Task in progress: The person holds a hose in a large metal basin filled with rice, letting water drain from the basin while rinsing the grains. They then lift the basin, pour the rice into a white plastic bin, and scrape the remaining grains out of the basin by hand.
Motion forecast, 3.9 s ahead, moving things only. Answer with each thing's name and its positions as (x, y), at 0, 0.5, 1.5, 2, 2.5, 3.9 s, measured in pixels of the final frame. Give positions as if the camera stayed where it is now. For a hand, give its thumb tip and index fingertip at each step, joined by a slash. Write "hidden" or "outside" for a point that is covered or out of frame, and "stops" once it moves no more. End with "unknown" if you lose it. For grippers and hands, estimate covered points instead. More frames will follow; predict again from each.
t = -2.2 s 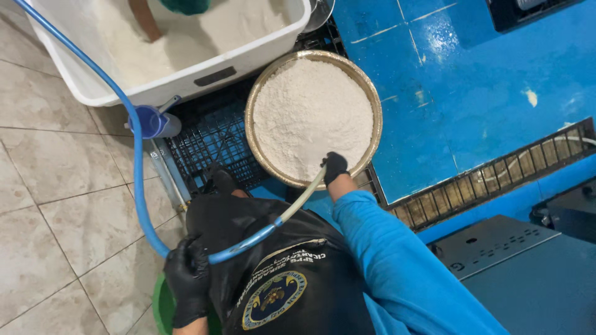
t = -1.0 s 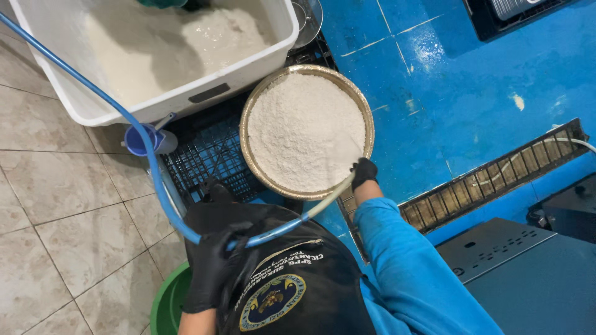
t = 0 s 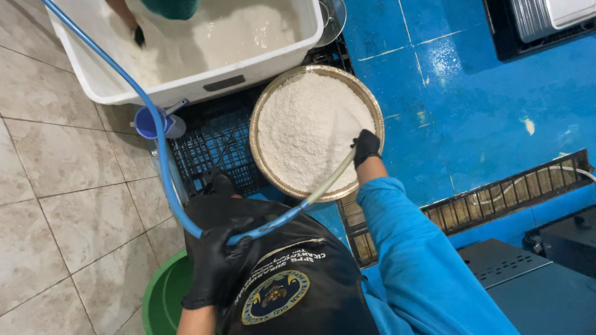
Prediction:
blue hose with clear end: (182, 218) (147, 237) (199, 214) (181, 217) (109, 234) outside
left hand: (248, 241)/(245, 227) (195, 245)/(195, 242) (247, 233)/(251, 218) (235, 235)/(232, 224) (154, 236)/(151, 235) outside
right hand: (364, 122)/(358, 124) (314, 124)/(310, 125) (382, 142)/(379, 143) (365, 117)/(361, 119) (294, 129)/(291, 129) (252, 129)/(260, 133)

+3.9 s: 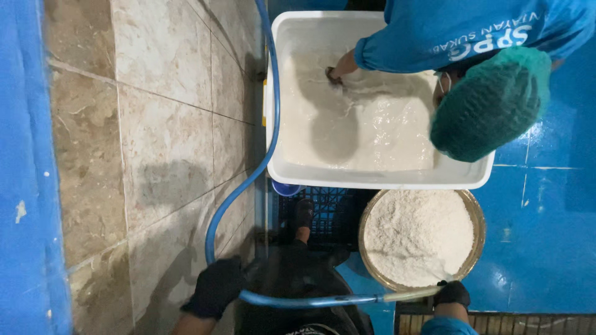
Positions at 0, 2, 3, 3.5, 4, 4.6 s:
blue hose with clear end: (211, 237) (283, 228) (246, 216) stops
large metal basin of rice: (421, 236) (421, 236) (421, 236) (421, 236) (421, 236) (405, 236)
right hand: (428, 276)/(432, 281) (395, 275)/(391, 274) (406, 302)/(406, 294) outside outside (431, 297)/(436, 293)

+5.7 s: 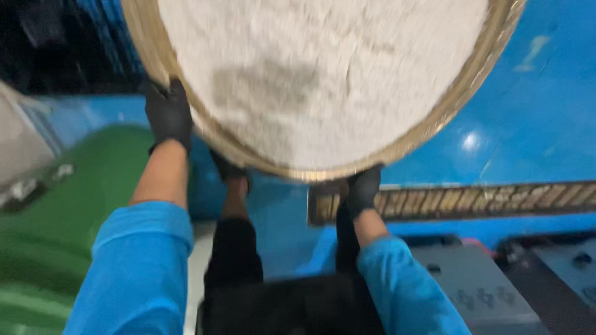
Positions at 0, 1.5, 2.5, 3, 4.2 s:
large metal basin of rice: (321, 37) (310, 81) (305, 99) (302, 113) (294, 95)
left hand: (186, 83)/(163, 76) (255, 174)/(268, 163) (266, 191)/(268, 183) (284, 200)/(282, 190) (230, 172)/(229, 169)
right hand: (390, 150)/(370, 136) (334, 166)/(350, 163) (343, 184)/(340, 174) (332, 196)/(323, 188) (330, 183)/(333, 171)

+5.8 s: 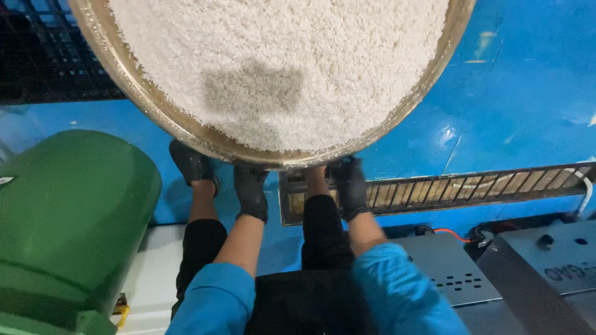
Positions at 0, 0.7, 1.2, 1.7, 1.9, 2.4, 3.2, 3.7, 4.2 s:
large metal basin of rice: (275, 35) (283, 46) (286, 30) (274, 33) (275, 48) (280, 45) (269, 46) (274, 47) (281, 25)
left hand: (239, 157)/(246, 147) (160, 113)/(163, 106) (203, 143)/(211, 137) (220, 146)/(232, 143) (221, 154)/(233, 156) (169, 111)/(166, 118) (219, 155)/(232, 154) (193, 142)/(183, 129) (169, 111)/(169, 117)
right hand: (364, 144)/(346, 138) (337, 160)/(341, 150) (372, 138)/(381, 118) (326, 146)/(335, 139) (351, 152)/(329, 139) (316, 158)/(332, 147) (350, 149)/(323, 137) (356, 148)/(334, 140) (354, 135)/(355, 124)

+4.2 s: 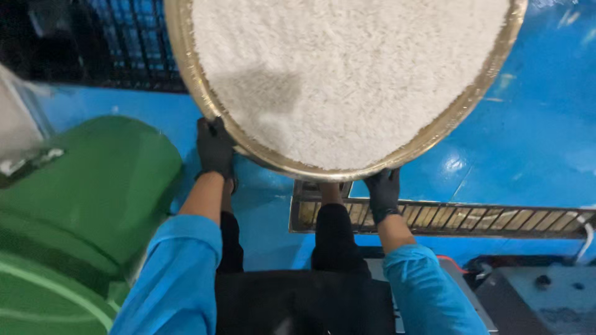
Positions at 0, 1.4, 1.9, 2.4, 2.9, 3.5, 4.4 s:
large metal basin of rice: (345, 48) (327, 26) stops
left hand: (219, 112)/(216, 118) (280, 206)/(285, 191) (273, 235)/(282, 227) (294, 260)/(294, 252) (254, 292)/(263, 280) (246, 298)/(246, 282) (236, 177)/(240, 173)
right hand: (389, 157)/(390, 146) (276, 200)/(276, 183) (324, 224)/(329, 210) (417, 294)/(431, 297) (363, 309)/(382, 305) (353, 297)/(371, 292) (371, 161)/(359, 160)

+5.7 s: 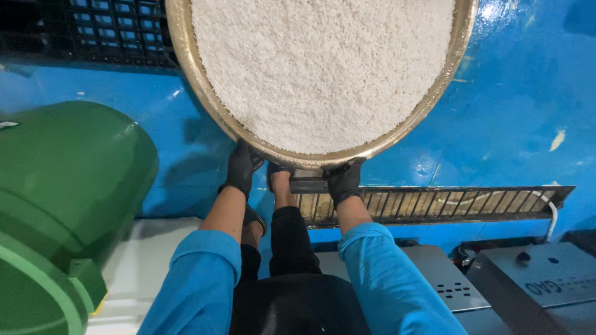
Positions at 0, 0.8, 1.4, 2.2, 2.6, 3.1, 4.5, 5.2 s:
large metal basin of rice: (321, 45) (317, 41) (324, 45) (339, 115) (340, 249) (309, 323) outside outside
left hand: (241, 128)/(253, 128) (217, 96)/(225, 99) (226, 103)/(233, 107) (228, 177)/(236, 172) (184, 298)/(214, 272) outside outside outside
right hand: (371, 148)/(343, 138) (377, 143)/(345, 138) (373, 142)/(347, 131) (368, 224)/(340, 207) outside/(344, 297) outside outside outside

